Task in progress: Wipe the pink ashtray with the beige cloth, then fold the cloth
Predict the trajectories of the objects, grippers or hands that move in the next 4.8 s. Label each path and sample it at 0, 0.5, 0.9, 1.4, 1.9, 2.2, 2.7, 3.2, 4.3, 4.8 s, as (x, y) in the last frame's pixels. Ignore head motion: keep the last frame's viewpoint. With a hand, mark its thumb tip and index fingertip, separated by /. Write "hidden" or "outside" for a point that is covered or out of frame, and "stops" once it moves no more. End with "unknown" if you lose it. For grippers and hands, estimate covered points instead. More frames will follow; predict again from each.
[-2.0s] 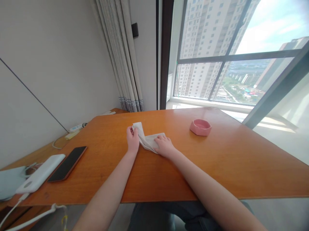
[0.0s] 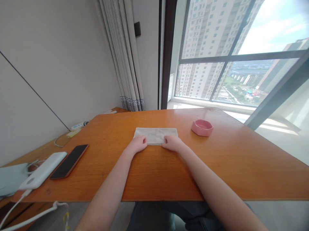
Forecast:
beige cloth: (155, 136) (155, 137) (155, 138) (156, 138) (155, 137) (151, 137) (146, 138) (146, 138) (148, 141) (151, 135)
left hand: (145, 142)/(145, 145) (151, 138)/(150, 134) (147, 136)/(144, 131) (140, 138)/(135, 139) (135, 137)/(134, 129) (135, 134)/(133, 126) (152, 138)/(154, 136) (154, 144)/(155, 144) (141, 135)/(137, 132) (148, 133)/(148, 131)
right hand: (162, 144)/(166, 145) (158, 140)/(161, 133) (162, 137)/(166, 130) unknown

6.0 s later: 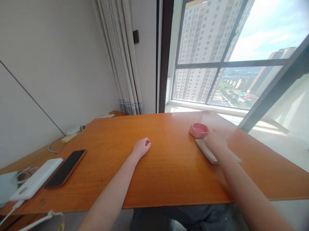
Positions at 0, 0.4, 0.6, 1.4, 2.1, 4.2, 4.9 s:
beige cloth: (212, 151) (212, 151) (212, 151) (212, 151) (212, 151) (212, 151) (186, 142)
pink ashtray: (198, 130) (198, 130) (198, 130) (198, 130) (198, 129) hidden (99, 139)
left hand: (150, 143)/(150, 144) (153, 149)/(155, 146) (153, 149)/(155, 148) (153, 149)/(155, 147) (156, 148)/(152, 150) unknown
right hand: (206, 137)/(207, 131) (150, 145)/(144, 141) (151, 147)/(145, 143) (151, 147)/(144, 144) (192, 132)/(195, 132) (193, 136)/(194, 130) (185, 137)/(183, 134)

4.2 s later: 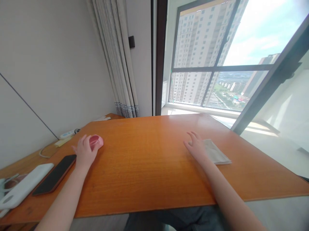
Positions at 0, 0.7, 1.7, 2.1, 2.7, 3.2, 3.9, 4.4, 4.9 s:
beige cloth: (213, 151) (177, 146) (84, 167) stops
pink ashtray: hidden (92, 143) (92, 143) (92, 143) (92, 143) (92, 143) (92, 143) (101, 141) (110, 138)
right hand: (186, 139)/(187, 133) (178, 140)/(176, 137) (154, 140)/(154, 136) (154, 142)/(150, 137) (153, 145)/(149, 143) (154, 145)/(149, 143) (153, 145)/(149, 144) (153, 145)/(148, 143) (153, 142)/(150, 139)

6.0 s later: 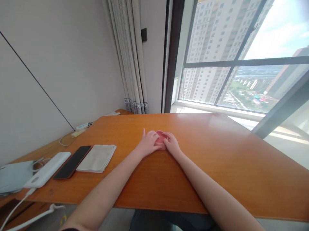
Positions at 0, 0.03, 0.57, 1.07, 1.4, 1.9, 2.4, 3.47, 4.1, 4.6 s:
beige cloth: (98, 158) (98, 158) (100, 158) (116, 148) (162, 135) (160, 137) (159, 138) stops
pink ashtray: (160, 140) (159, 140) (159, 140) (159, 143) (159, 143) (157, 139) (154, 132) (154, 134) (154, 133) (152, 131)
left hand: (160, 145)/(158, 140) (158, 142)/(156, 138) (94, 153)/(92, 153) (118, 141)/(120, 139) (154, 127)/(154, 126) (153, 137)/(154, 137) (152, 134)/(150, 135) (154, 135)/(150, 130) (153, 136)/(148, 125) (151, 134)/(144, 125)
right hand: (165, 139)/(162, 134) (165, 139)/(162, 134) (165, 139)/(162, 136) (164, 134)/(162, 132) (168, 129)/(160, 130) unknown

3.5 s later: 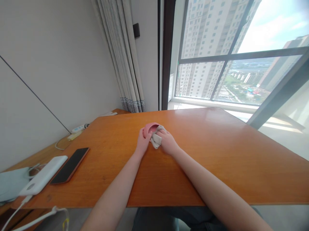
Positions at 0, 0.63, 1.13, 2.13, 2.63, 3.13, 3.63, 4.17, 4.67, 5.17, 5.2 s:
left hand: (152, 133)/(148, 128) (151, 134)/(146, 124) (148, 132)/(142, 123) (152, 132)/(144, 125) (155, 133)/(144, 124) (154, 133)/(142, 124) (152, 132)/(141, 124) (153, 133)/(142, 123) (149, 130)/(146, 129) stops
right hand: (157, 139)/(154, 138) (155, 140)/(152, 140) (153, 139)/(151, 140) (155, 141)/(152, 140) (155, 140)/(153, 140) (156, 139)/(154, 140) (156, 140)/(152, 138) (155, 140)/(151, 138) (154, 140)/(148, 138) (152, 142)/(146, 136) (152, 142)/(146, 137)

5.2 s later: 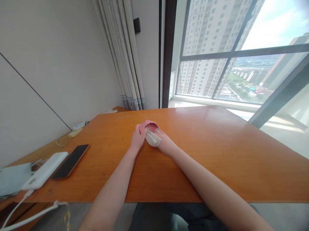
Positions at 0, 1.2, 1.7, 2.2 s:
beige cloth: (153, 137) (153, 131) (164, 125) hidden
pink ashtray: (149, 129) (149, 132) (152, 129) (154, 134)
left hand: (146, 128)/(144, 127) (146, 127)/(146, 128) (155, 130)/(142, 125) (151, 128)/(152, 124)
right hand: (151, 140)/(145, 135) (154, 138)/(156, 122) (158, 130)/(157, 124) unknown

